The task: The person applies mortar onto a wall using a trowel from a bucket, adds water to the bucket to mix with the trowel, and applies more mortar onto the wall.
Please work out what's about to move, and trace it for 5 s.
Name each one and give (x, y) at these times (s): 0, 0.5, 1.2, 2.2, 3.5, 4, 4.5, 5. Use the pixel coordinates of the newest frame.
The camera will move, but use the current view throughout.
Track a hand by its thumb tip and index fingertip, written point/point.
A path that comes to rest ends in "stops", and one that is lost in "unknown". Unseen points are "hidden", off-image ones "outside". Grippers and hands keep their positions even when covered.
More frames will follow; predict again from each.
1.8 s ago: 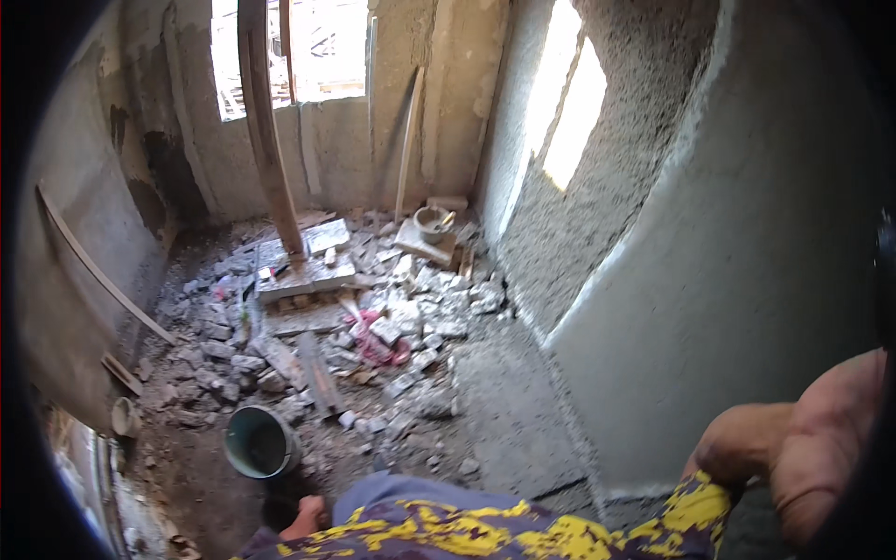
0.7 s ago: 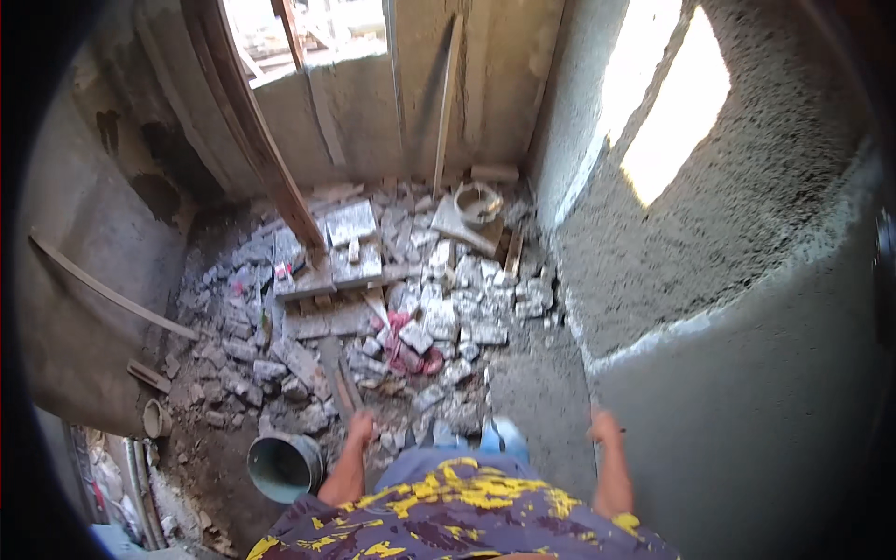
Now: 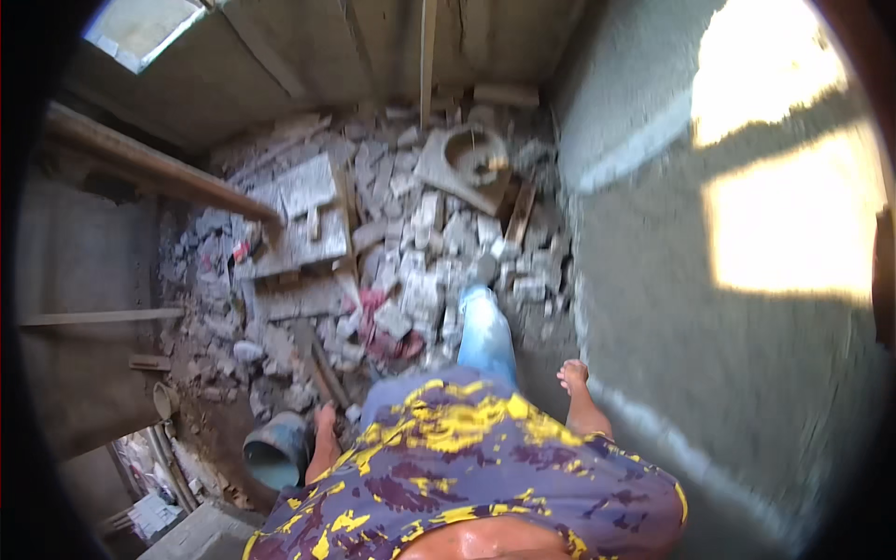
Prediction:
small mortar-coated bucket: (475, 155) (468, 150) (464, 173) (439, 208) (383, 228) (481, 189) (398, 190) (380, 203)
wooden-handled trowel: (487, 167) (487, 153) (474, 149) (457, 159) (583, 133) (505, 156) (429, 160) (625, 97)
left hand: (349, 400)/(339, 400) (478, 155)/(442, 144) (456, 184)/(456, 183) (418, 210)/(410, 200) (370, 237)/(368, 231) (457, 183)/(455, 170) (376, 195)/(373, 188) (368, 206)/(363, 200)
right hand: (566, 368)/(563, 366) (492, 168)/(498, 158) (489, 157)/(490, 159) (474, 174)/(477, 175) (590, 156)/(589, 164) (513, 173)/(514, 178) (455, 186)/(462, 185) (634, 130)/(636, 139)

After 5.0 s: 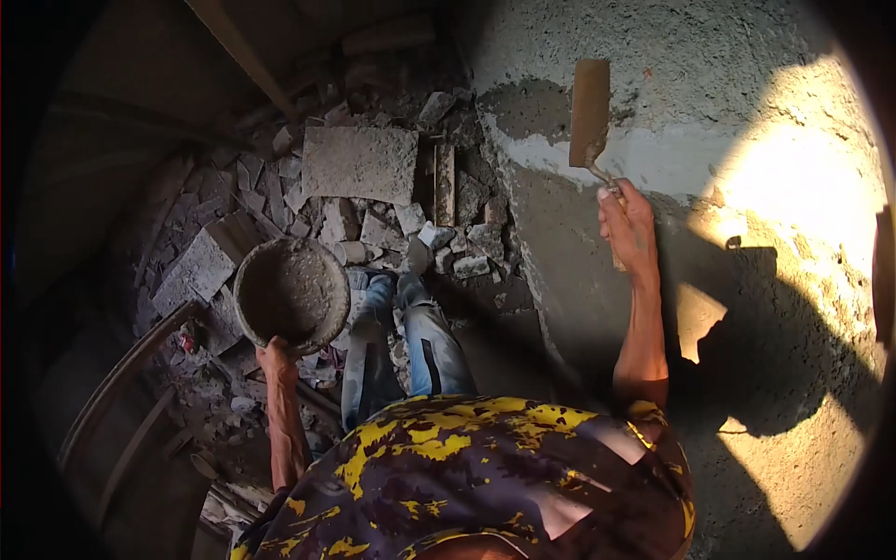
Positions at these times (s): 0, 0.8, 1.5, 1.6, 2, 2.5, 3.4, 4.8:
small mortar-coated bucket: (291, 295) (340, 255) (317, 278) (335, 265) (391, 216) (297, 272) (385, 230) (375, 247)
wooden-handled trowel: (591, 137) (356, 273) (492, 121) (441, 170) (418, 216) (302, 276) (419, 212) (411, 245)
left hand: (283, 333)/(274, 322) (317, 299)/(309, 282) (307, 319)/(299, 310) (324, 306)/(315, 293) (367, 253)/(355, 229) (283, 324)/(273, 306) (352, 270)/(342, 242) (340, 289)/(327, 256)
right hand: (599, 192)/(601, 197) (390, 296)/(397, 284) (512, 163)/(522, 163) (483, 212)/(483, 201) (438, 239)/(436, 228) (353, 292)/(360, 275) (438, 238)/(437, 228) (425, 258)/(425, 244)

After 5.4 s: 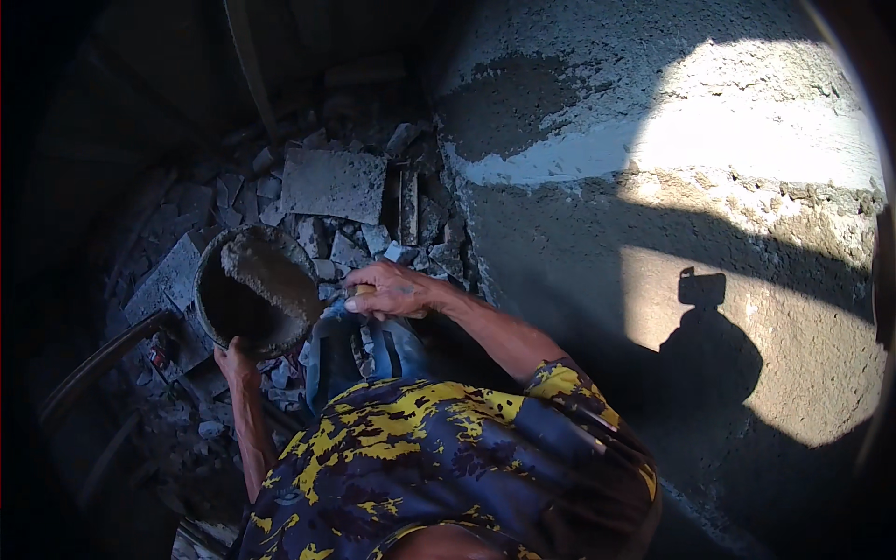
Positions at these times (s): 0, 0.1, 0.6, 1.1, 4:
small mortar-coated bucket: (256, 291) (252, 297) (321, 252) (294, 257) (289, 224)
wooden-handled trowel: (291, 283) (444, 174) (392, 207) (305, 281) (457, 111)
left hand: (239, 336)/(235, 325) (237, 342)/(232, 330) (293, 290)/(283, 268) (269, 303)/(261, 283) (272, 260)/(266, 250)
right hand: (353, 308)/(364, 302) (481, 211)/(481, 219) (436, 232)/(436, 217) (339, 294)/(339, 284) (484, 168)/(493, 159)

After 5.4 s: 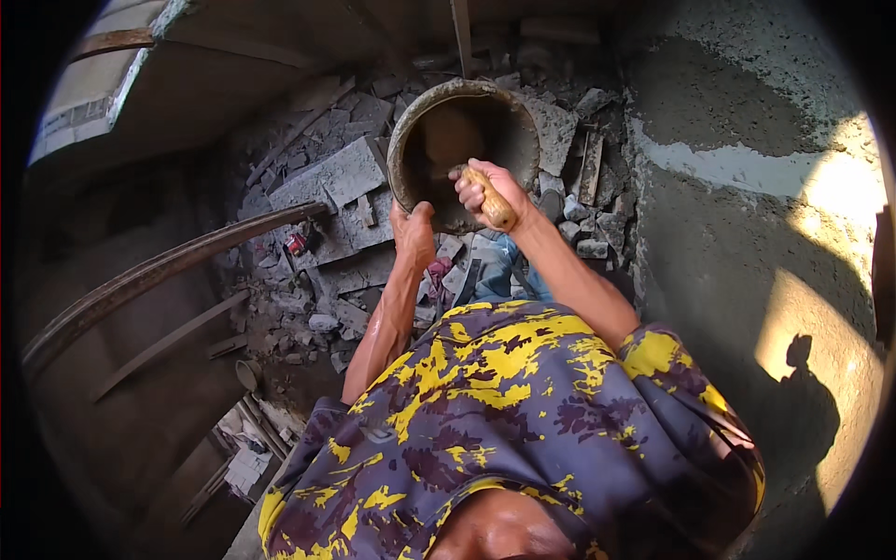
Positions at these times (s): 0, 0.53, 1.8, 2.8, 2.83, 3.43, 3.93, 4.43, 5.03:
small mortar-coated bucket: (463, 154) (487, 148) (458, 135) (427, 197) (445, 184) (525, 119) (461, 99) (419, 174) (538, 88)
wooden-handled trowel: (462, 171) (509, 147) (468, 152) (747, 71) (732, 79) (536, 166) (484, 102) (611, 84) (557, 89)
left hand: (433, 210)/(429, 190) (457, 185)/(453, 164) (426, 182)/(419, 153) (403, 228)/(396, 216) (415, 218)/(407, 204) (483, 150)/(474, 103) (435, 136)/(426, 123) (409, 198)/(400, 191) (509, 112)/(504, 96)
right hand: (471, 158)/(455, 172) (528, 180)/(532, 178) (504, 195)/(510, 187) (748, 125)/(750, 133) (732, 133)/(736, 138) (539, 170)/(544, 168) (515, 137)/(517, 130) (593, 80)/(592, 84) (565, 109)/(567, 103)

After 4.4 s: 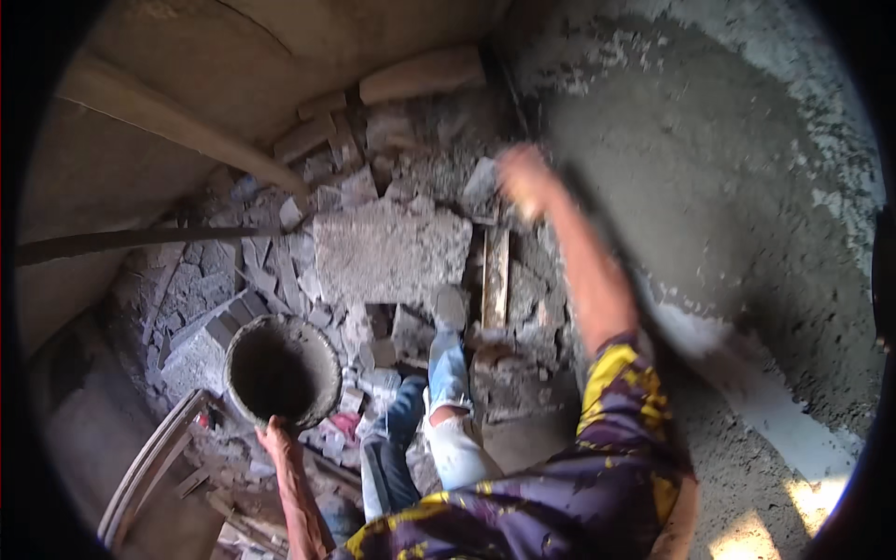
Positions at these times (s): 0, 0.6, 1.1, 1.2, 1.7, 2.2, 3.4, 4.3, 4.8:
small mortar-coated bucket: (283, 372) (382, 268) (328, 317) (313, 337) (283, 305) (262, 375) (156, 222) (211, 246) (261, 390)
wooden-handled trowel: (524, 189) (408, 295) (411, 382) (367, 435) (270, 383) (543, 203) (141, 348) (187, 435) (232, 503)
left hand: (280, 414)/(269, 402) (333, 372)/(319, 335) (274, 464)/(233, 413) (264, 472)/(228, 424) (246, 430)/(231, 409) (258, 439)/(243, 420) (132, 422)/(98, 379) (167, 455)/(124, 407) (255, 463)/(238, 442)
right hand: (489, 190)/(489, 193) (431, 333)/(434, 314) (406, 397)/(408, 385) (369, 446)/(378, 435) (335, 441)/(339, 412) (515, 192)/(506, 190) (195, 385)/(179, 350) (283, 494)/(285, 469) (302, 531)/(317, 517)

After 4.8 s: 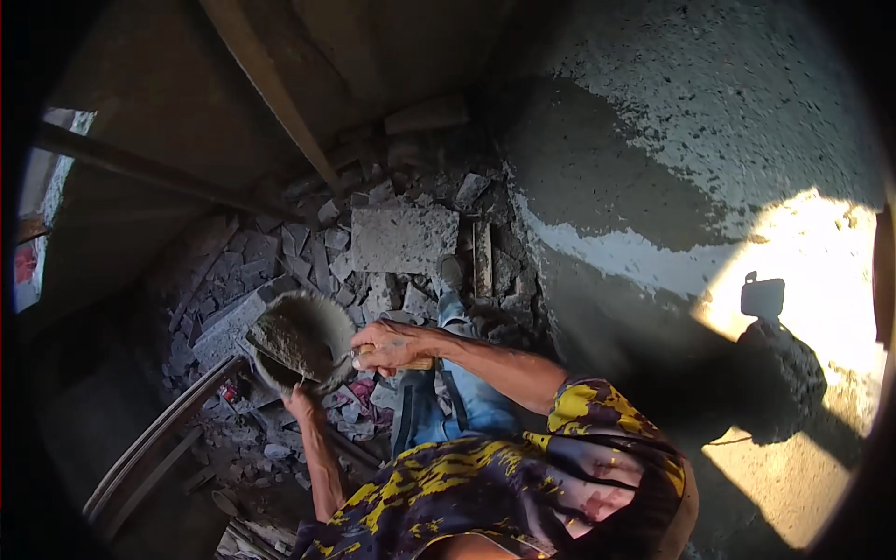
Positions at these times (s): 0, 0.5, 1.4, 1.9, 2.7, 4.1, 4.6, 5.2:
small mortar-coated bucket: (302, 343) (317, 325) (469, 454) (440, 439) outside hidden hidden hidden
wooden-handled trowel: (311, 353) hidden (326, 278) (372, 196) (301, 270) (340, 498) stops
left hand: (302, 381)/(288, 368) (310, 360)/(303, 350) (476, 464)/(488, 456) (445, 456)/(450, 453) (364, 512)/(359, 514) (499, 528)/(500, 522) (354, 531)/(354, 524) (379, 540)/(380, 536)

